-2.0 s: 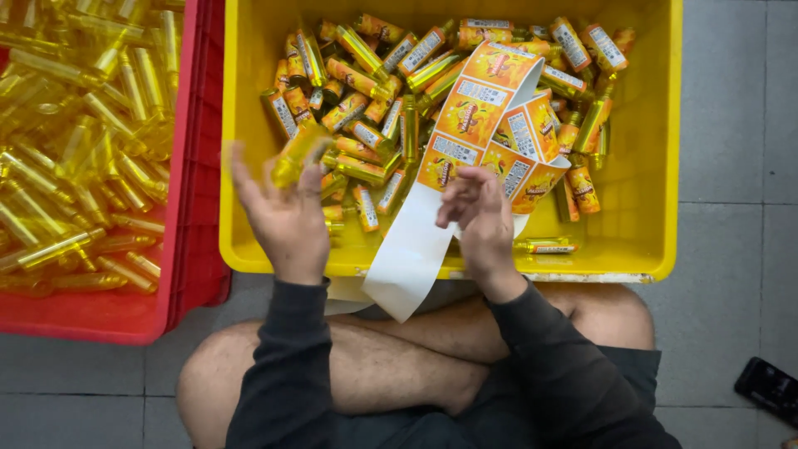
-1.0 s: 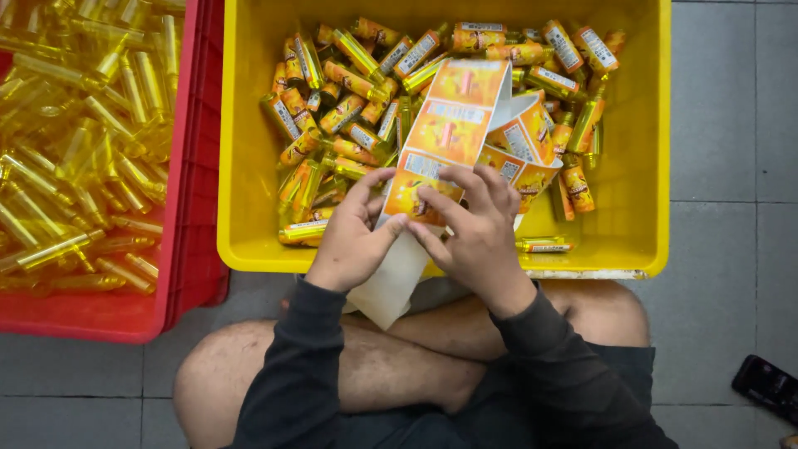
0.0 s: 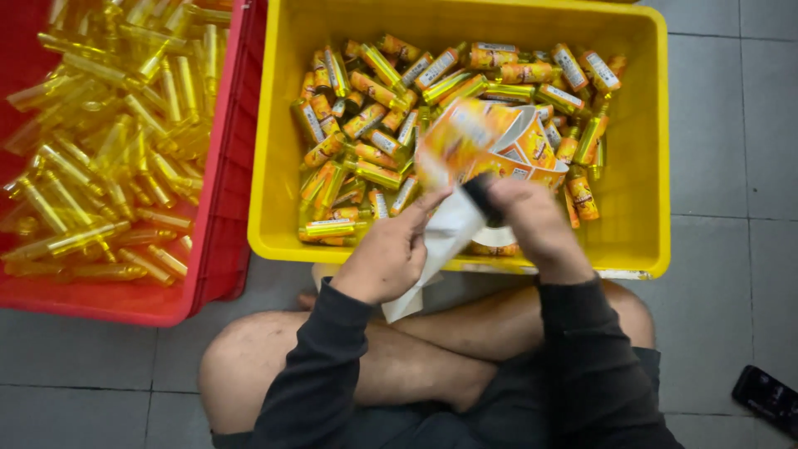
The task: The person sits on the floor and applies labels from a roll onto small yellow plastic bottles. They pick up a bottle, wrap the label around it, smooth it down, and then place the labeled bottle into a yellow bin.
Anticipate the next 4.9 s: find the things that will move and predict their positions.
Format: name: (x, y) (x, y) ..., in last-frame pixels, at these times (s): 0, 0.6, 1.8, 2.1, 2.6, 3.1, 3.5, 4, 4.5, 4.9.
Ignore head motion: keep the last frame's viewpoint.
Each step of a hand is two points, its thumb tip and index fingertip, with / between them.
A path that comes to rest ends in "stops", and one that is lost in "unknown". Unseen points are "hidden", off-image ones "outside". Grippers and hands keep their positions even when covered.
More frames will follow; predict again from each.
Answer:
roll of orange labels: (486, 175) (502, 167) stops
orange sticker label: (480, 193) (222, 220) (219, 221) (400, 213) (486, 209) (478, 201) (466, 202) (457, 207) stops
yellow plastic bottle: hidden hidden hidden (159, 193) (397, 193) (412, 184) stops
left hand: (417, 241)/(447, 189) (249, 243)/(187, 193) (225, 225)/(229, 228) (182, 219)/(171, 177) (421, 203)/(374, 170) (419, 196)/(394, 167) (418, 192)/(396, 170) (412, 196)/(399, 168) (410, 195)/(400, 165) (407, 191)/(398, 167)
right hand: (497, 192)/(482, 196) (247, 298)/(248, 244) (236, 216)/(243, 221) (413, 216)/(410, 212) (490, 215)/(490, 198) (478, 214)/(482, 198) (469, 211)/(471, 197) (463, 215)/(466, 202) (466, 211)/(470, 199) (460, 213)/(464, 202)

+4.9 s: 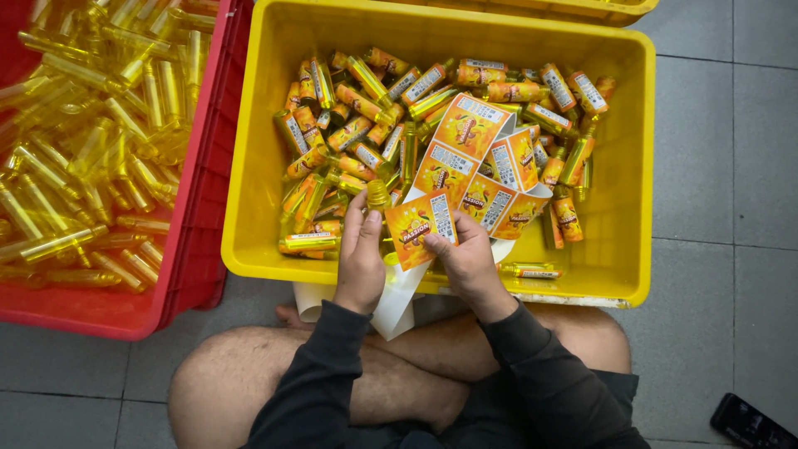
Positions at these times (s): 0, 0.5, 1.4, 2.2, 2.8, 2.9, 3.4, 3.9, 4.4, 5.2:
left hand: (371, 214)/(365, 188) (377, 222)/(368, 188) (383, 232)/(370, 186) stops

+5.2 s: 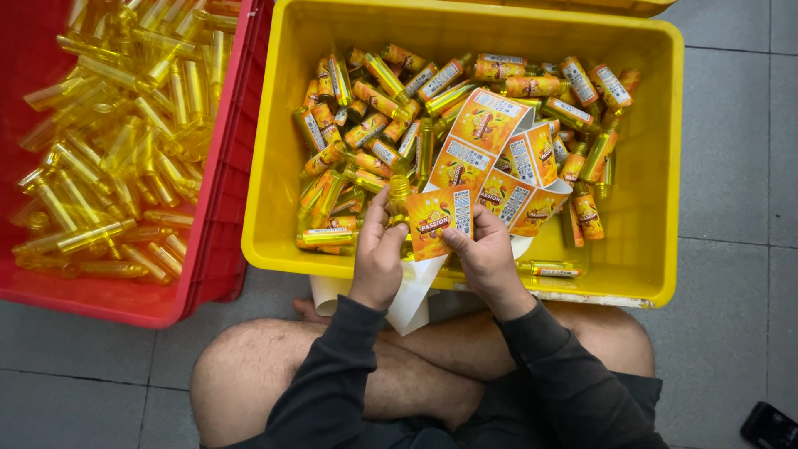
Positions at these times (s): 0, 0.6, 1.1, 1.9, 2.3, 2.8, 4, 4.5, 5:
left hand: (402, 231)/(389, 185) (390, 216)/(392, 186) (397, 224)/(388, 186) (399, 234)/(388, 187) (400, 230)/(389, 186) (394, 221)/(388, 185) stops

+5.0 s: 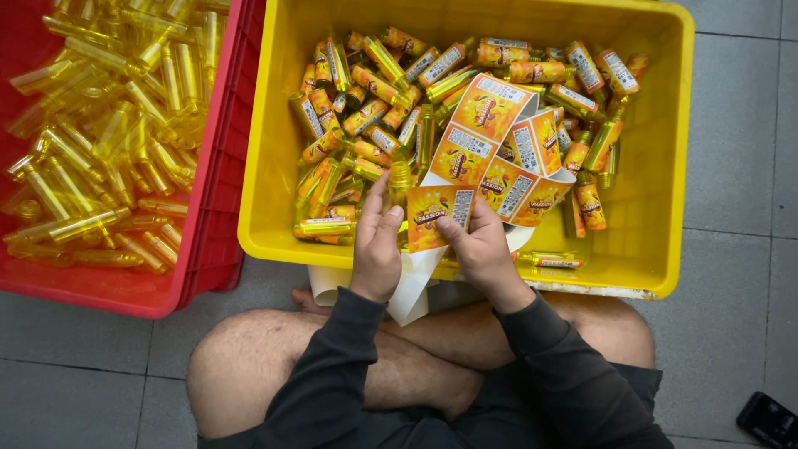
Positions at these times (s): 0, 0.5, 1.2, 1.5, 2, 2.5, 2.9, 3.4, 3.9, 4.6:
orange sticker label: (440, 216) (433, 219) (434, 215) (441, 206) (432, 218) (428, 218) (429, 211) (421, 214) (410, 217) (419, 204)
yellow plastic bottle: (400, 202) (404, 203) (411, 203) (423, 201) (401, 207) (406, 210) (412, 209) (404, 210) (394, 211) (405, 200)
left hand: (394, 211)/(386, 171) (401, 213)/(391, 172) (418, 218)/(394, 173) (443, 238)/(402, 171) (392, 202)/(398, 177) (404, 208)/(398, 179) (427, 228)/(402, 178) (420, 225)/(406, 184) (401, 204)/(396, 195) (418, 225)/(393, 178)
right hand: (443, 220)/(442, 202) (437, 224)/(436, 205) (437, 221)/(436, 203) (447, 213)/(447, 197) (430, 224)/(434, 206) (433, 221)/(436, 206) (435, 216)/(437, 203) (430, 227)/(435, 211) (419, 236)/(421, 215) (427, 221)/(429, 203)

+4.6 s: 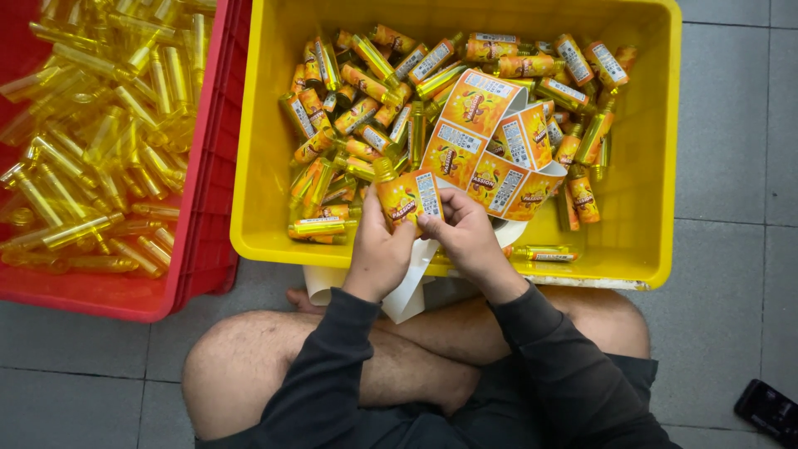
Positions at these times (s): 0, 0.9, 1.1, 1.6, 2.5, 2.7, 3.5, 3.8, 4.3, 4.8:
roll of orange labels: (483, 166) (483, 166) (483, 166) (483, 166) (483, 166) (483, 166) (483, 166) (491, 183) (490, 186) (479, 181)
orange sticker label: (410, 202) (397, 205) (390, 205) (394, 200) (381, 208) (377, 211) (389, 214) (360, 220) (335, 194) (335, 194)
yellow plastic bottle: (397, 198) (388, 201) (381, 200) (384, 196) (379, 203) (375, 206) (382, 210) (352, 217) (335, 194) (335, 194)
orange sticker label: (453, 152) (453, 152) (453, 152) (453, 152) (453, 152) (453, 152) (453, 152) (453, 152) (453, 152) (439, 196)
left hand: (410, 223)/(384, 176) (409, 230)/(375, 179) (402, 225)/(383, 191) (403, 211)/(377, 185) (396, 217)/(380, 190) (397, 221)/(379, 192) (394, 208)/(371, 188) (326, 183)/(331, 194) (413, 259)/(413, 219) (414, 262)/(393, 210)
right hand: (419, 218)/(421, 200) (414, 230)/(416, 206) (410, 236)/(411, 209) (412, 230)/(416, 201) (401, 240)/(405, 211) (401, 244)/(403, 214) (408, 245)/(405, 216) (417, 234)/(419, 202) (440, 234)/(446, 212) (437, 233)/(450, 195)

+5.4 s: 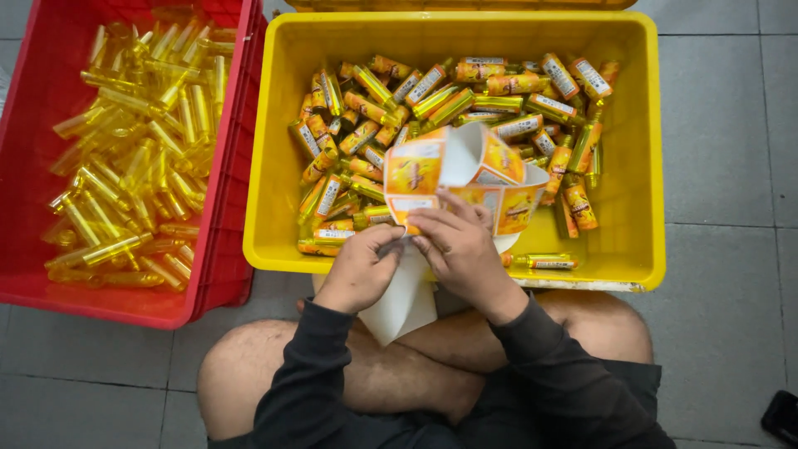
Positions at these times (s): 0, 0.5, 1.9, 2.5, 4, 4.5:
roll of orange labels: (461, 190) (456, 222) (463, 216) stops
orange sticker label: (415, 212) (545, 177) (193, 255) (469, 213) (450, 213) (445, 217)
yellow plastic bottle: hidden hidden hidden (337, 233) (390, 212) (393, 214)
left hand: (396, 252)/(414, 236) (359, 256)/(338, 204) (207, 257)/(205, 249) (332, 226)/(337, 201) (406, 240)/(380, 200) (401, 239)/(379, 197)
right hand: (412, 237)/(406, 222) (570, 187)/(540, 202) (158, 253)/(169, 258) (465, 231)/(469, 227) (451, 218)/(456, 216) (446, 221)/(450, 218)

